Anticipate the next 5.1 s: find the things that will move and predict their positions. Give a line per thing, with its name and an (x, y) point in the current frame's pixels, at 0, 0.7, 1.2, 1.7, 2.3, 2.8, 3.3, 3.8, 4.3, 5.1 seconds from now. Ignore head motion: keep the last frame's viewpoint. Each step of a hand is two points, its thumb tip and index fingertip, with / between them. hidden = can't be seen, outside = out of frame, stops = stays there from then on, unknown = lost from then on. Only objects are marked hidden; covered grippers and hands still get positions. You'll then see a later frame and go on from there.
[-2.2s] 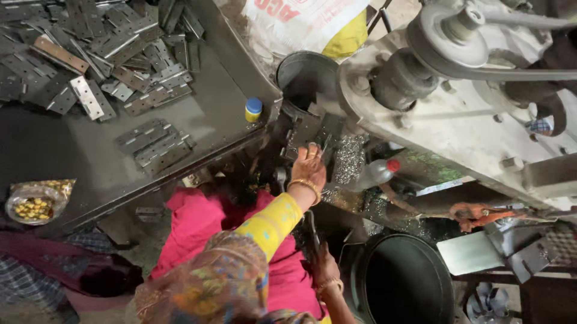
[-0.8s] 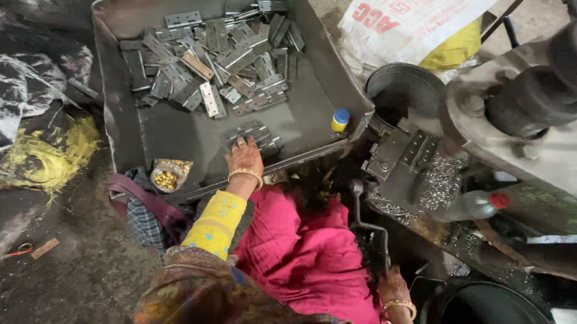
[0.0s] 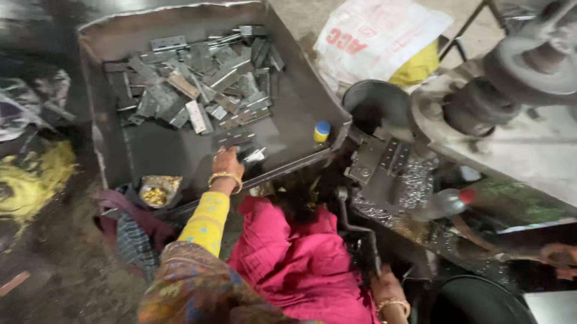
bent metal lever handle: (371, 234) (372, 232) (372, 233) (387, 236) (377, 239) (375, 237) (374, 237) (379, 232) (386, 242) (380, 232)
steel hinge: (395, 156) (395, 156) (395, 156) (395, 156) (407, 145) (406, 138) hidden hidden hidden hidden
steel hinge: (250, 157) (259, 151) (273, 153) (384, 180) (388, 175) (390, 168) (392, 162) (390, 160) (396, 158) (379, 176)
left hand: (238, 160)/(234, 147) (254, 153)/(245, 147) (287, 155)/(283, 145) (388, 193)/(385, 182) (387, 189)/(387, 176) (387, 182)/(386, 172) (386, 180)/(389, 167) (381, 183)/(382, 171) (400, 192)/(400, 184) (377, 196)/(373, 193)
right hand: (371, 271)/(379, 268) (374, 271)/(383, 266) (373, 270)/(380, 264) (397, 266)/(410, 256) (388, 276)/(397, 267) (379, 280)/(389, 275) (380, 277)/(389, 274) (383, 268)/(397, 262) (388, 264)/(402, 256) (383, 267)/(395, 261)

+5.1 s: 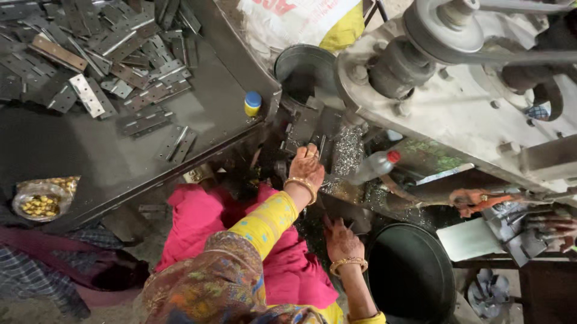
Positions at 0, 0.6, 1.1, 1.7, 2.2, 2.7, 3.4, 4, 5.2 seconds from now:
bent metal lever handle: (321, 205) (323, 206) (318, 208) (316, 214) (322, 212) (321, 204) (328, 212) (325, 216) (320, 212)
steel hinge: (316, 151) (330, 142) (326, 141) (331, 127) (335, 128) (335, 128) (335, 128) (335, 128) (341, 111)
steel hinge: (147, 121) (147, 121) (147, 121) (147, 121) (155, 123) (186, 121) (322, 157) (321, 150) (329, 139)
left hand: (316, 172)/(311, 169) (323, 162)/(319, 159) (323, 159)/(319, 156) (325, 156)/(322, 144) (180, 128)/(179, 125) (196, 121)/(198, 121) (328, 172)/(322, 167) (319, 172)/(317, 163) (325, 157)/(325, 146)
right hand: (326, 237)/(336, 229) (322, 238)/(333, 231) (327, 240)/(333, 233) (323, 245)/(331, 240) (323, 247)/(331, 243) (327, 245)/(340, 229) (335, 233)/(344, 222) (331, 242)/(339, 236) (328, 245)/(334, 236)

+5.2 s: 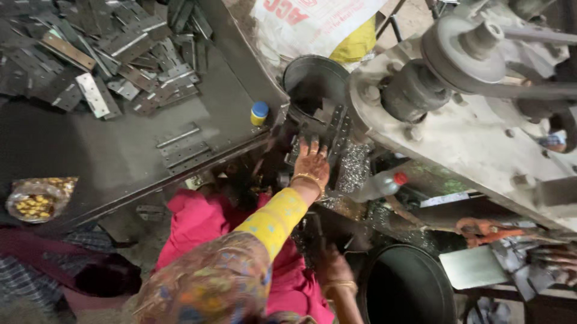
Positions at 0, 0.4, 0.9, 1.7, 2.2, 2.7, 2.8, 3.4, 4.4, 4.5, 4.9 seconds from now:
bent metal lever handle: (316, 220) (313, 219) (330, 217) (322, 222) (316, 216) (317, 222) (319, 221) (311, 220) (317, 216) (315, 216) (321, 218)
steel hinge: (328, 148) (333, 141) (341, 142) (329, 159) (321, 156) (324, 154) (324, 154) (332, 140) (335, 136) stops
left hand: (323, 165)/(323, 154) (326, 160)/(327, 146) (346, 173)/(350, 165) (326, 179)/(321, 174) (320, 180)/(316, 173) (320, 177)/(315, 172) (322, 173)/(317, 169) (323, 165)/(324, 153) (188, 151)/(173, 120) (187, 150)/(174, 119) (184, 135)/(186, 125)
right hand: (323, 253)/(329, 244) (316, 255)/(328, 247) (334, 243)/(348, 228) (327, 257)/(335, 248) (323, 247)/(330, 243) (322, 253)/(328, 247) (326, 251)/(333, 245) (311, 254)/(321, 249) (318, 251)/(328, 249) stops

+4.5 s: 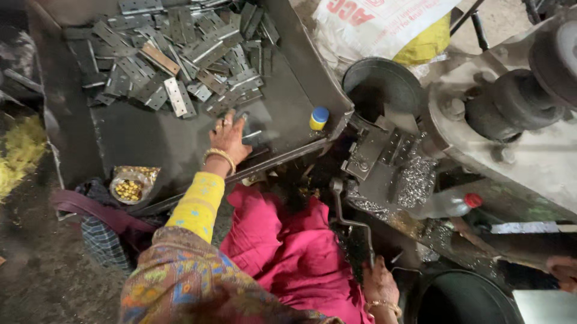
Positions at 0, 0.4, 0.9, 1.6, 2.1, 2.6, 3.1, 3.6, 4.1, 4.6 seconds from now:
bent metal lever handle: (367, 229) (372, 232) (370, 234) (373, 231) (374, 228) (371, 226) (368, 230) (368, 230) (366, 230) (386, 235)
steel hinge: (398, 148) (398, 148) (398, 148) (398, 148) (410, 134) (409, 130) hidden hidden hidden hidden
steel hinge: (243, 136) (254, 135) (383, 179) (393, 178) (396, 166) (398, 158) (404, 148) (405, 151) (405, 147) (393, 199)
left hand: (249, 149)/(241, 118) (248, 134)/(250, 125) (379, 181)/(381, 170) (381, 190)/(378, 180) (383, 185)/(381, 177) (385, 176)/(384, 168) (389, 169)/(390, 157) (393, 168)/(394, 154) (394, 168)/(394, 156) (377, 208)/(383, 195)
right hand: (365, 266)/(376, 265) (368, 267)/(377, 264) (371, 272)/(386, 261) (379, 268)/(390, 258) (377, 272)/(388, 263) (373, 268)/(385, 260) (372, 262)/(384, 260) (370, 263)/(381, 255) (366, 262)/(379, 255) (385, 270)/(402, 257)

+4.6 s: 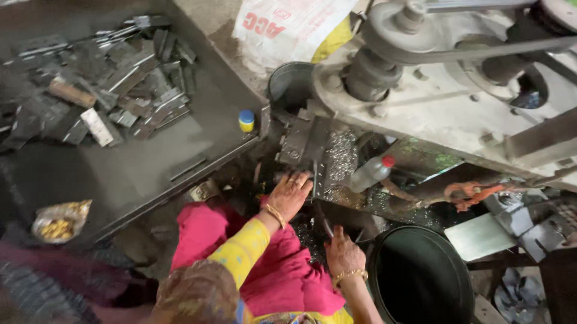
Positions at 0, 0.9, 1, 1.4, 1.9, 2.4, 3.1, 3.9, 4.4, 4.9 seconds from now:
bent metal lever handle: (321, 213) (315, 218) (317, 221) (317, 215) (317, 214) (314, 214) (313, 215) (307, 212) (314, 213) (310, 216)
steel hinge: (314, 178) (306, 156) (307, 157) (309, 163) (311, 155) (311, 152) (316, 138) stops
steel hinge: (187, 168) (187, 168) (187, 168) (187, 168) (187, 168) (187, 168) (187, 168) (161, 163) (188, 158) (304, 162)
left hand: (307, 191)/(310, 179) (309, 180)/(305, 177) (311, 178)/(307, 174) (309, 177)/(306, 167) (310, 171)/(306, 167) (306, 173)/(306, 165) (308, 167)/(308, 158) (188, 166)/(174, 147) (192, 159)/(196, 150) (307, 171)/(306, 164)
right hand: (326, 244)/(338, 229) (328, 237)/(335, 228) (327, 244)/(334, 234) (329, 245)/(334, 239) (325, 246)/(333, 238) (323, 247)/(329, 240) (319, 246)/(327, 243) (317, 253)/(327, 243) (323, 252)/(333, 241) (323, 254)/(331, 241)

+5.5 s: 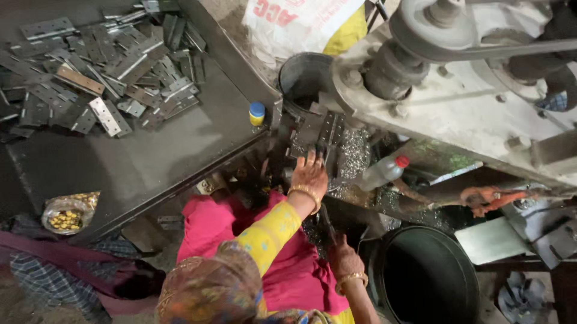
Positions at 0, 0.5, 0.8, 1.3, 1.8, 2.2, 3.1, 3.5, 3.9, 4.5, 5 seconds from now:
steel hinge: (332, 129) (329, 120) (330, 122) (332, 112) hidden hidden hidden hidden hidden hidden hidden
steel hinge: (320, 157) (319, 151) (318, 151) (320, 141) (317, 141) (320, 134) (330, 134) (324, 166) (331, 135) (320, 151) (322, 153)
left hand: (321, 173)/(320, 158) (321, 163)/(318, 153) (315, 168)/(316, 156) (317, 160)/(317, 149) (317, 165)/(318, 155) (317, 157)/(318, 145) (326, 152)/(326, 143) (313, 189)/(316, 175) (337, 162)/(335, 161) (326, 173)/(319, 166) (322, 174)/(315, 166)
right hand: (336, 244)/(347, 229) (331, 242)/(337, 229) (332, 238)/(339, 234) (332, 242)/(337, 231) (323, 243)/(331, 232) (323, 240)/(335, 227) (322, 244)/(330, 235) (333, 241)/(346, 223) (335, 235)/(349, 222) (337, 243)/(347, 228) (335, 247)/(342, 235)

